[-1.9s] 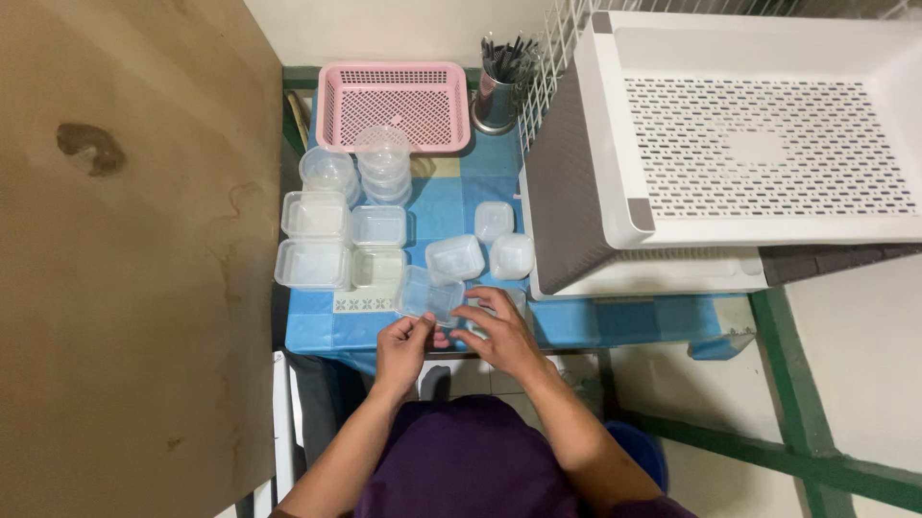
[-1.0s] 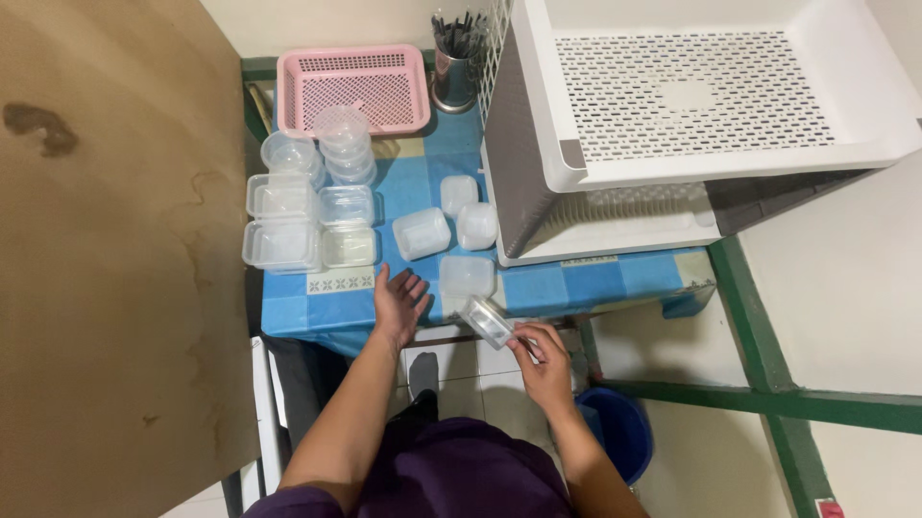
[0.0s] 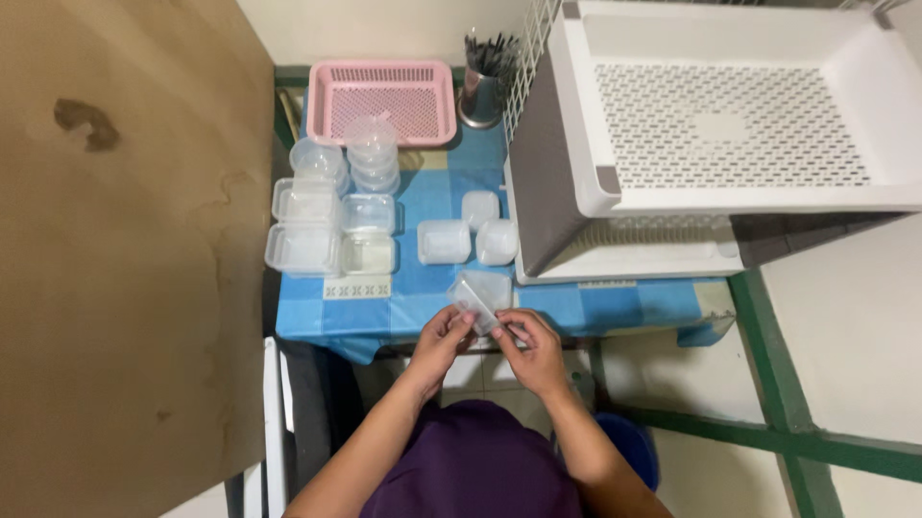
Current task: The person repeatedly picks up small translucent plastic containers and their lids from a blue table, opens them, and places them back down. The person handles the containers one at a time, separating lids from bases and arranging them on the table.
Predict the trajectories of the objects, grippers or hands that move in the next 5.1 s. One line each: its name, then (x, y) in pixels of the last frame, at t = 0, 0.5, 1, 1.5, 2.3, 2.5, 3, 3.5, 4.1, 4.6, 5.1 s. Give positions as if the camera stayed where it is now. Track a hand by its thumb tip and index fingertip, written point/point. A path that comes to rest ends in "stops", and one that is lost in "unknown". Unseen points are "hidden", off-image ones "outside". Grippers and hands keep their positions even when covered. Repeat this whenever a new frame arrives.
small translucent rectangular container base: (470, 308) (473, 347) (478, 354) (486, 357) (417, 286) (410, 284) (410, 288) (415, 290) (420, 293) (431, 289) (449, 266)
translucent rectangular lid: (480, 302) (483, 345) (491, 355) (491, 339) (485, 281) (474, 284) stops
left hand: (469, 315)/(475, 308) (476, 363)/(483, 350) (476, 374)/(488, 360) (466, 359)/(483, 352) (397, 286)/(420, 281) (386, 285)/(411, 281) (385, 287)/(410, 284) (394, 288)/(418, 286) (400, 293)/(417, 284) (431, 302)/(425, 274) (435, 309)/(422, 277)
right hand: (496, 331)/(499, 318) (505, 381)/(504, 367) (512, 400)/(514, 384) (520, 370)/(518, 365) (504, 308)/(505, 296) (486, 311)/(484, 302) (494, 303)/(492, 292) (502, 297)/(495, 291) (494, 298)/(494, 286) (476, 289)/(471, 289) (470, 258)/(473, 240)

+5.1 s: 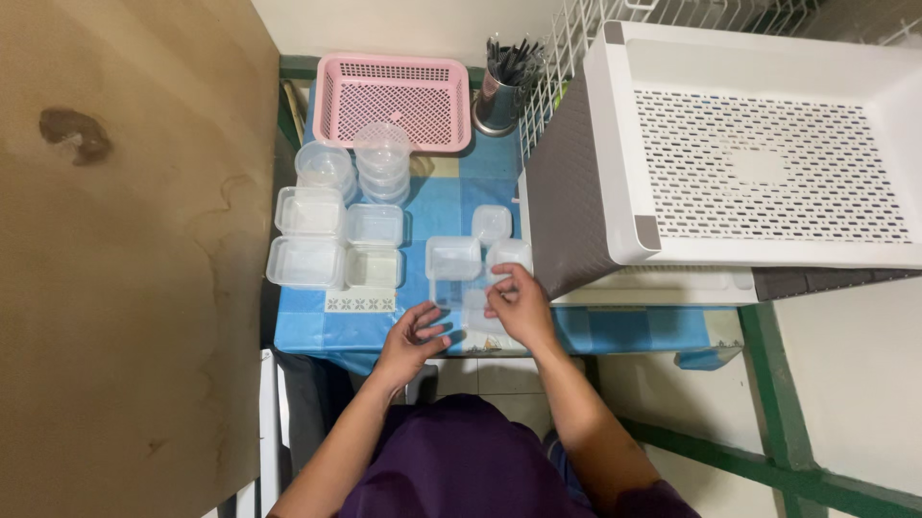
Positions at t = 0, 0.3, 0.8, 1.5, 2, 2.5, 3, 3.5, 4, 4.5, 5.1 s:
small translucent rectangular container base: (461, 291) (456, 256) stops
small translucent rectangular container base: (375, 268) (375, 268) (375, 268) (375, 268) (375, 268) (371, 263) (415, 322) (453, 350) (468, 357) (474, 356) (436, 344)
translucent rectangular lid: (375, 265) (375, 265) (375, 265) (375, 265) (375, 265) (372, 260) (422, 314) (459, 341) (478, 343) (494, 334) (495, 318)
left hand: (448, 341)/(433, 303) (442, 335)/(434, 306) (434, 324)/(433, 298) (412, 317)/(415, 308) (390, 333)/(394, 329) (394, 335)/(396, 331) (407, 326)/(405, 314) (461, 362)/(451, 337) (469, 361)/(470, 340) (469, 362)/(476, 342) (425, 350)/(436, 336)
right hand: (488, 291)/(491, 272) (482, 256)/(486, 237) (481, 243)/(483, 228) (428, 260)/(426, 251) (397, 281)/(392, 276) (393, 286)/(391, 279) (441, 331)/(442, 324) (482, 376)/(484, 364) (505, 369)/(501, 365) (525, 347)/(518, 349) (531, 335)/(526, 334)

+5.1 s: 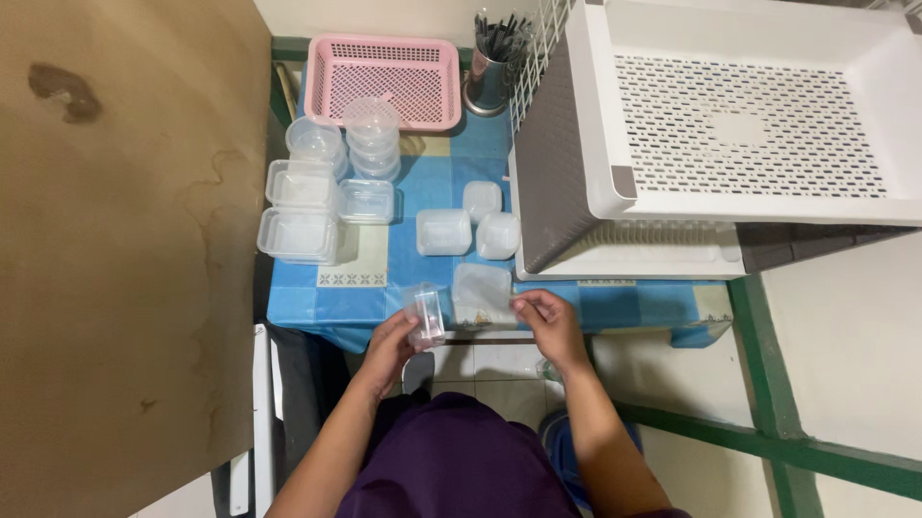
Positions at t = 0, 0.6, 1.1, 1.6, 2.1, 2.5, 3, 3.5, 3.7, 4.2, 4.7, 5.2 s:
small translucent rectangular container base: (425, 315) (416, 307) (420, 305) (441, 302) (443, 231) stops
small translucent rectangular container base: (364, 201) (364, 201) (364, 201) (364, 201) (364, 201) (364, 201) (364, 201) (364, 201) (364, 201) (361, 193) (381, 218) (424, 283)
translucent rectangular lid: (364, 199) (364, 199) (364, 199) (364, 199) (364, 199) (364, 199) (364, 199) (364, 199) (364, 199) (361, 189) (385, 213) (431, 276)
left hand: (413, 318)/(425, 307) (402, 309)/(417, 300) (403, 310)/(417, 295) (439, 325)/(432, 287) (406, 293)/(414, 281) (400, 281)/(412, 273) (391, 266)/(409, 264) (386, 264)/(405, 264) (380, 263)/(398, 262) (367, 264)/(386, 263) (381, 258)/(380, 243) (423, 290)/(421, 271)
right hand: (516, 301)/(512, 300) (497, 306)/(497, 300) (498, 308)/(500, 297) (467, 309)/(463, 298) (474, 240)/(481, 230) (466, 222)/(473, 217) (461, 216)/(471, 208) (424, 206)/(428, 194) (394, 208)/(389, 195) (386, 201)/(380, 194) (399, 227)/(404, 218) (443, 299)/(444, 287)

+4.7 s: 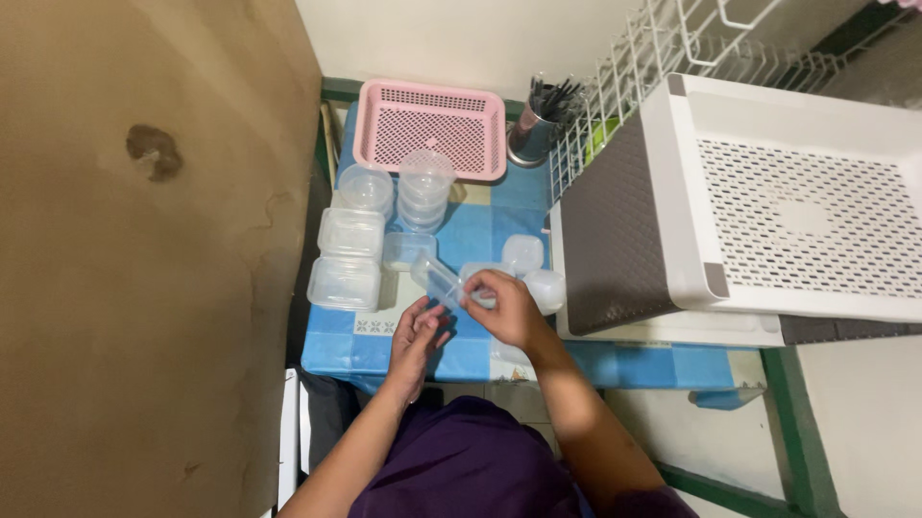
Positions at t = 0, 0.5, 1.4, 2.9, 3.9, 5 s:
small translucent rectangular container base: (438, 283) (472, 349) (483, 379) (473, 389) (471, 374) (475, 348)
translucent rectangular lid: (442, 278) (479, 342) (491, 371) (531, 361) (526, 346) (517, 342)
left hand: (431, 320)/(427, 301) (473, 358)/(468, 334) (484, 385)/(488, 374) (468, 396)/(480, 386) (463, 374)/(477, 377) (474, 350)/(486, 348)
right hand: (462, 299)/(467, 290) (501, 376)/(501, 363) (515, 421)/(517, 400) (564, 392)/(564, 380) (557, 372)/(553, 361) (543, 359)/(548, 347)

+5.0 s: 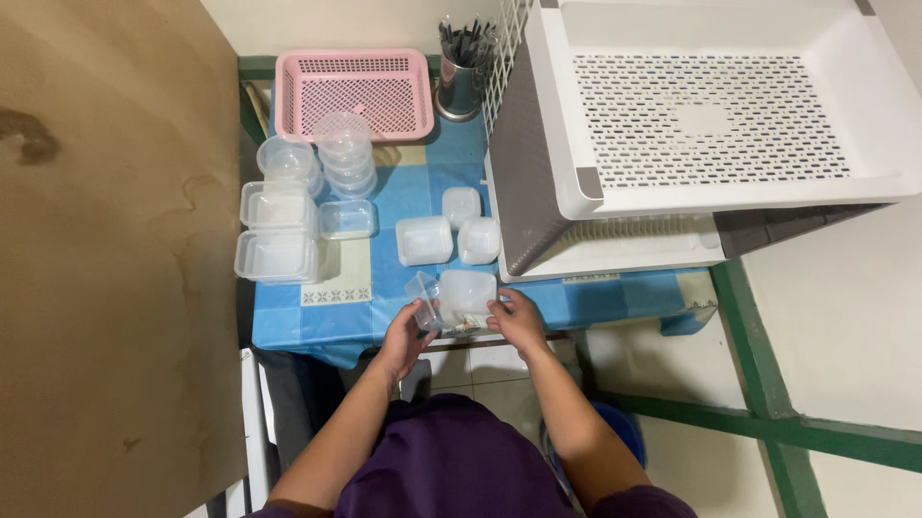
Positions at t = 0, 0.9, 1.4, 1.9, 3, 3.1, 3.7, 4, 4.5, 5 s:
small translucent rectangular container base: (424, 302) (399, 303) (431, 285) (419, 230) stops
translucent rectangular lid: (468, 292) (439, 287) stops
small translucent rectangular container base: (347, 220) (347, 220) (347, 220) (347, 220) (347, 220) (344, 220) (355, 227) (362, 225) (396, 242) (447, 302)
translucent rectangular lid: (347, 217) (347, 217) (347, 217) (347, 217) (347, 217) (344, 216) (355, 221) (362, 219) (399, 236) (451, 299)
left hand: (415, 302)/(432, 300) (387, 310)/(394, 294) (409, 305)/(395, 271) (398, 291)/(397, 292) (386, 284)/(390, 285) (384, 287)/(388, 287) (389, 285)/(393, 289) (396, 290)/(402, 290) (375, 272)/(359, 245) (412, 288)/(430, 266)
right hand: (490, 302)/(497, 291) (456, 313)/(461, 291) (432, 308)/(439, 263) (433, 251)/(427, 206) (368, 233)/(354, 221) (362, 236)/(349, 223) (372, 223)/(367, 222) (375, 208)/(371, 208) (413, 260)/(417, 247) (461, 295)/(472, 253)

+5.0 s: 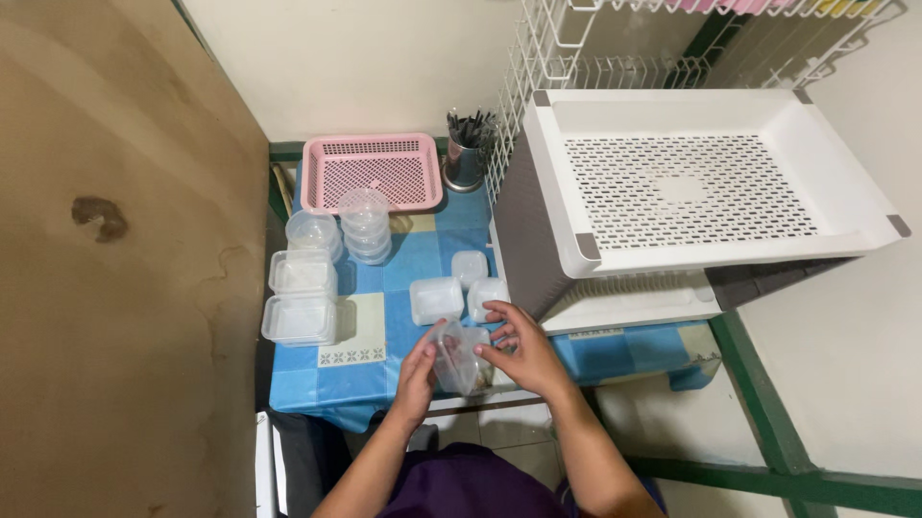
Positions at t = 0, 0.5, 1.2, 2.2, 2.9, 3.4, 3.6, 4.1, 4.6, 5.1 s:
small translucent rectangular container base: (460, 358) (477, 371) (483, 368) (481, 370) (474, 365) (442, 349) (415, 333) (399, 331) (401, 328) (410, 333)
translucent rectangular lid: (464, 355) (484, 368) (492, 370) (495, 374) (488, 370) (496, 360) (498, 360) (458, 360) (449, 358) (449, 358)
left hand: (429, 345)/(444, 324) (458, 342)/(486, 336) (471, 336)/(499, 342) (467, 342)/(491, 339) (453, 342)/(480, 337) (420, 326)/(437, 319) (394, 320)/(414, 306) (365, 321)/(393, 301) (366, 321)/(394, 303) (374, 329)/(397, 304)
right hand: (477, 350)/(485, 310) (496, 358)/(503, 331) (505, 364)/(520, 354) (507, 375)/(514, 367) (499, 378)/(505, 369) (506, 370)/(512, 352) (512, 361)/(513, 342) (474, 337)/(468, 332) (472, 332)/(467, 323) (452, 341)/(450, 340)

